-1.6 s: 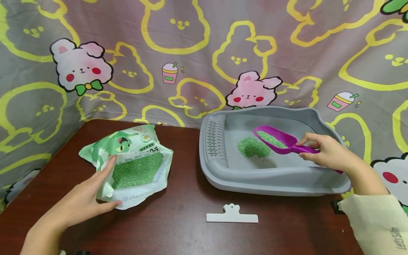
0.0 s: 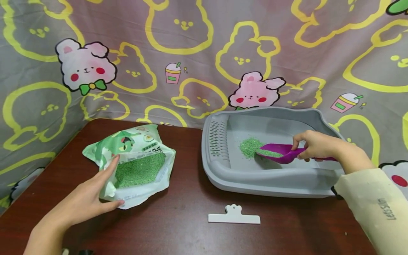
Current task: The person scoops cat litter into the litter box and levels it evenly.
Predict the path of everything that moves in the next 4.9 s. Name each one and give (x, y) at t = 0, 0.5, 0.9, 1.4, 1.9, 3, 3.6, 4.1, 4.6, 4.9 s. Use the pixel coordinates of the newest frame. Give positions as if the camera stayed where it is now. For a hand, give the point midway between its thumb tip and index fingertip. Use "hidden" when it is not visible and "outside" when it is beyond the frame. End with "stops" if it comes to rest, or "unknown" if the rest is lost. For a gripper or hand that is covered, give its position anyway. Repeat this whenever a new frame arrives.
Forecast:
purple plastic scoop: (284, 154) (287, 154) (291, 154) (286, 148) (280, 141) (218, 161) (189, 172) (170, 173) stops
right hand: (294, 157) (299, 158) (301, 156) (302, 154) (301, 155) (241, 177) (210, 183) (188, 184) (184, 184) (183, 182)

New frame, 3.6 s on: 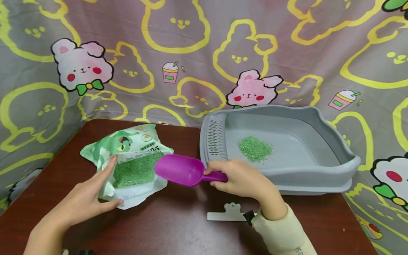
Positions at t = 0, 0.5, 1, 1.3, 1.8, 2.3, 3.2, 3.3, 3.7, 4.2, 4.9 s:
purple plastic scoop: (187, 171) (168, 172) (167, 172) (168, 172) (166, 171) (161, 170) (147, 169) (145, 169) (141, 168) (143, 171) (151, 174)
right hand: (208, 182) (187, 183) (182, 183) (181, 182) (179, 181) (174, 179) (158, 176) (156, 175) (151, 174) (157, 179) (170, 184)

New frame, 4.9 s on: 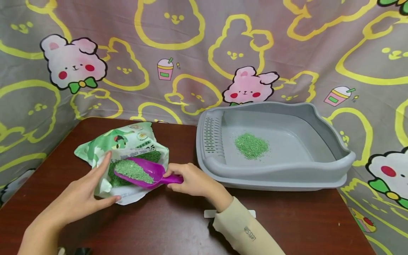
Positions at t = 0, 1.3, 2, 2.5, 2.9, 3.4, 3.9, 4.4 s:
purple plastic scoop: (147, 174) (183, 166) (224, 153) (251, 146) (274, 140) (294, 135) (298, 135) (300, 138)
right hand: (166, 183) (204, 181) (243, 173) (269, 166) (293, 161) (310, 153) (316, 150) (317, 149)

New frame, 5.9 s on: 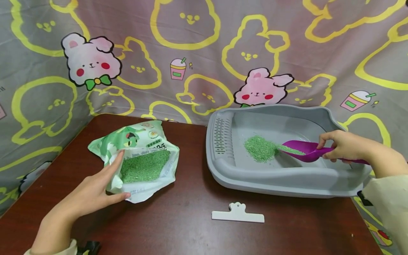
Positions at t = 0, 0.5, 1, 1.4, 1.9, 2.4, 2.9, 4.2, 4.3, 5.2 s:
purple plastic scoop: (307, 151) (311, 154) (316, 151) (312, 146) (300, 140) (275, 143) (241, 151) (169, 174) (168, 174) (164, 174)
right hand: (319, 156) (323, 158) (329, 156) (329, 156) (323, 156) (297, 162) (262, 169) (190, 184) (188, 184) (179, 184)

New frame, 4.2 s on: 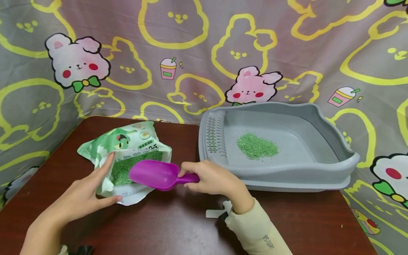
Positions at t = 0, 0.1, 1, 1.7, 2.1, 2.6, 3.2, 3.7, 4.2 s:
purple plastic scoop: (161, 175) (160, 175) (156, 175) (155, 175) (154, 174) (150, 173) (141, 169) (136, 168) (135, 168)
right hand: (183, 184) (181, 184) (172, 184) (170, 181) (169, 180) (165, 179) (155, 176) (149, 174) (146, 173)

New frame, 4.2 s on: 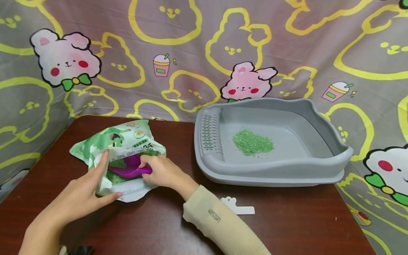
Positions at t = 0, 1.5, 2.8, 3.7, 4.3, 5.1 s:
purple plastic scoop: (130, 168) (143, 174) (159, 171) (204, 154) (236, 144) (276, 136)
right hand: (142, 173) (163, 183) (183, 182) (225, 173) (256, 165) (292, 155)

